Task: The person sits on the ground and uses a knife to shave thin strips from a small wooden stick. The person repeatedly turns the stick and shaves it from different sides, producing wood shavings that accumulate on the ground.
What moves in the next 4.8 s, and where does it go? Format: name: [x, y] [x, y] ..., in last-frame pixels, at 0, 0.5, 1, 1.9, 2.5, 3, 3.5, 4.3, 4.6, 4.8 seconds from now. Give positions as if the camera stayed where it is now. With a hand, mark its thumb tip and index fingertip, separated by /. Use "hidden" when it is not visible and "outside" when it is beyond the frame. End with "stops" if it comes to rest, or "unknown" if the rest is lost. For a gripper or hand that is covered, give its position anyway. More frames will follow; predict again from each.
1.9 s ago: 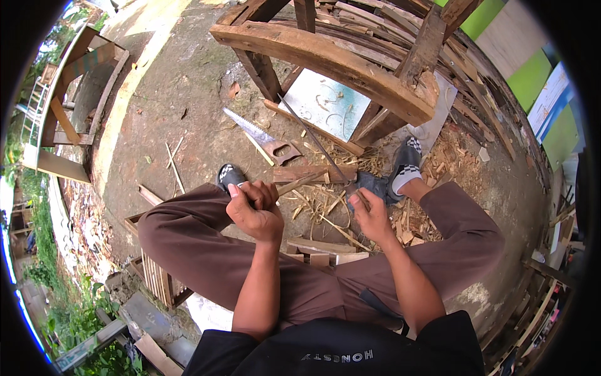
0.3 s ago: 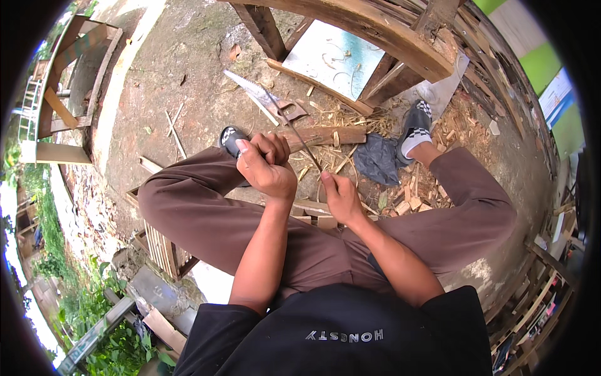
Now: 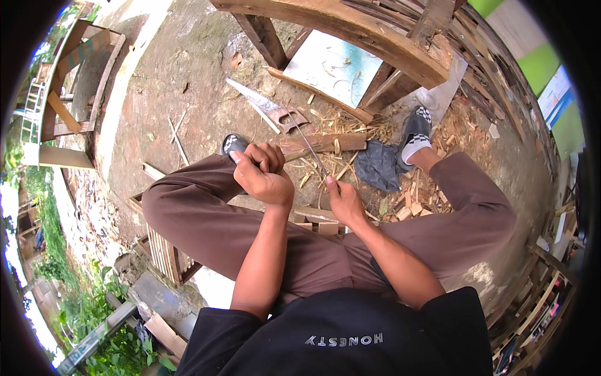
long-bladed knife: [312, 152] [292, 152] [282, 149] [295, 142] [276, 145] [271, 137] [296, 139] [269, 137] [303, 140] [285, 141]
small thin wooden stick: [289, 159] [291, 159] [299, 162] [291, 157] [298, 157] [302, 155] [299, 153] [292, 152] stops
left hand: [230, 153]/[262, 173] [228, 160]/[262, 177] [239, 163]/[271, 182] [236, 156]/[269, 175] [239, 159]/[270, 177] [245, 157]/[277, 177] [242, 152]/[274, 172] [239, 150]/[269, 169] [231, 151]/[262, 167] unknown
right hand: [327, 178]/[334, 194] [314, 183]/[320, 195] [317, 186]/[323, 199] [321, 174]/[330, 187] [312, 178]/[321, 189] [308, 171]/[319, 184] [321, 169]/[327, 187] [306, 174]/[315, 183] [325, 165]/[333, 180] [311, 171]/[320, 182]

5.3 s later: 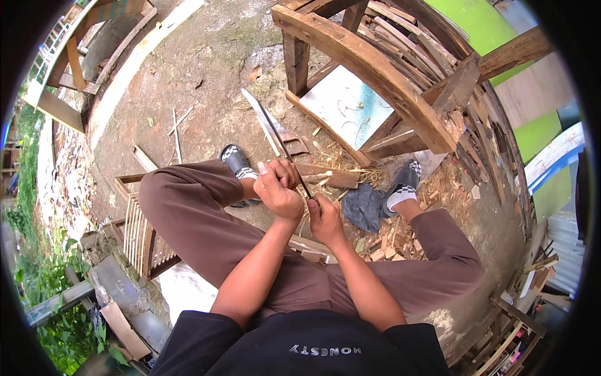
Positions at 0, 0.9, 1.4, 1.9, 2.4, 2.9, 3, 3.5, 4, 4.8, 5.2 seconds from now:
long-bladed knife: [292, 164] [320, 173] [331, 186] [314, 174] [303, 177] [300, 178] [295, 181] [301, 183] [302, 182] stops
small thin wooden stick: [305, 180] [309, 178] [304, 179] [303, 181] [300, 182] [300, 190] [300, 191] [292, 188] [297, 186] [289, 187] [287, 183]
left hand: [258, 163]/[281, 187] [260, 161]/[283, 182] [255, 159]/[277, 183] [261, 163]/[287, 184] [235, 152]/[265, 184] [244, 159]/[269, 199] [244, 159]/[269, 199] [233, 158]/[258, 194] [240, 155]/[265, 192] [230, 157]/[256, 189] [226, 157]/[253, 185]
right hand: [309, 198]/[312, 208] [324, 193]/[323, 204] [334, 200]/[335, 215] [319, 202]/[320, 189] [318, 217]/[316, 196] [314, 218]/[311, 200] [314, 222]/[311, 204] [315, 219]/[312, 204] [318, 222]/[315, 207] [320, 218]/[318, 204] [319, 212]/[317, 198]

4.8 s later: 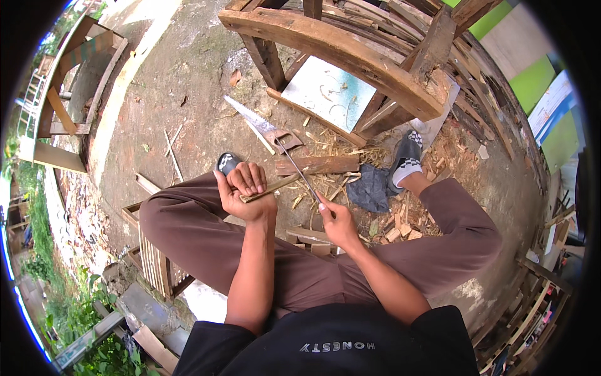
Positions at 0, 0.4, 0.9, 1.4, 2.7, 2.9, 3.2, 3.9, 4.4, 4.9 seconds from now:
long-bladed knife: [303, 178] [300, 175] [286, 174] [300, 175] [303, 169] [278, 169] [308, 170] [283, 164] [289, 161] [302, 164]
small thin wooden stick: [277, 186] [274, 182] [275, 181] [275, 179] [277, 177] [283, 178] [279, 178] [286, 179] [289, 180] [292, 179]
right hand: [322, 208]/[318, 194] [319, 203]/[315, 188] [313, 202]/[307, 186] [317, 206]/[312, 188] [317, 190]/[315, 178] [302, 195]/[296, 175] [319, 189]/[320, 178] [304, 198]/[310, 195] [310, 195]/[317, 193] [322, 195]/[327, 193]

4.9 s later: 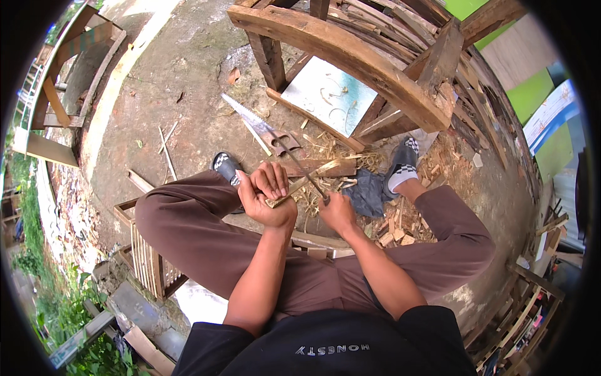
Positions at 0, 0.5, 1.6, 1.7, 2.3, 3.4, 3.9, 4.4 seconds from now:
long-bladed knife: [300, 168] [299, 167] [343, 177] [332, 173] [307, 176] [290, 180] [310, 181] [294, 180]
small thin wooden stick: [297, 185] [293, 184] [304, 181] [305, 182] [308, 186] [317, 185] stops
left hand: [233, 171]/[267, 199] [226, 172]/[260, 199] [242, 157]/[274, 192] [237, 161]/[274, 193] [249, 171]/[273, 197] [265, 170]/[282, 201] [274, 177]/[293, 206] [267, 175]/[291, 204]
right hand: [320, 200]/[325, 199] [317, 200]/[320, 198] [337, 192]/[344, 205] [334, 189]/[341, 206] [321, 206]/[321, 223] [321, 222]/[323, 237] [331, 220]/[332, 234] [322, 223]/[326, 239]

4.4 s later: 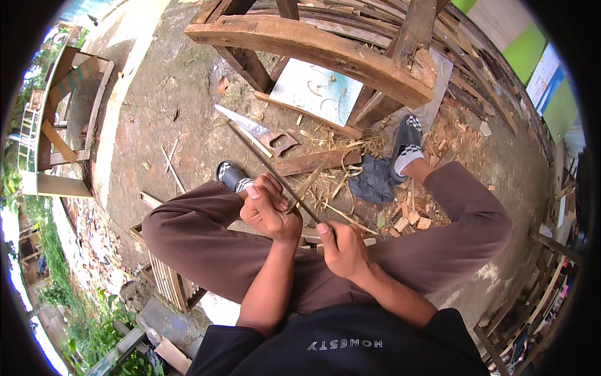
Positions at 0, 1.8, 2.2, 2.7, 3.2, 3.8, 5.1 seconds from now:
long-bladed knife: [284, 184] [274, 187] [277, 184] [306, 174] [283, 173] [308, 173] [309, 168]
small thin wooden stick: [303, 188] [294, 189] [297, 185] [280, 182] stops
left hand: [247, 187]/[279, 210] [223, 191]/[257, 211] [231, 186]/[265, 206] [217, 172]/[248, 192] [217, 179]/[249, 198] stops
right hand: [317, 224]/[326, 237] [307, 220]/[320, 233] [312, 217]/[323, 230] [320, 198]/[325, 213] [312, 204]/[319, 216] [321, 195]/[329, 212] [322, 190]/[327, 201]

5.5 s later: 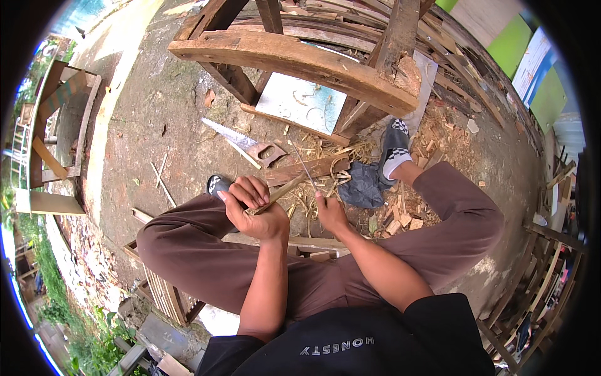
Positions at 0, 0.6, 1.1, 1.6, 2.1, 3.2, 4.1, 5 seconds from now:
long-bladed knife: [309, 176] [293, 166] [281, 174] [286, 177] [287, 175] [304, 173] [313, 172] [313, 173]
small thin wooden stick: [280, 193] [271, 188] [272, 188] [284, 186] [282, 185] [267, 178] [285, 175] [295, 184]
left hand: [216, 191]/[250, 208] [208, 183]/[239, 200] [206, 192]/[241, 204] [227, 194]/[266, 219] [230, 188]/[259, 217] [217, 168]/[242, 203] [256, 174]/[256, 207] [265, 184]/[260, 212]
right hand: [318, 193]/[322, 207] [312, 196]/[308, 178] [302, 200]/[299, 180] [308, 204]/[304, 187] [310, 199]/[306, 183] [316, 194]/[313, 183] [325, 190]/[324, 183] [323, 189]/[322, 184]

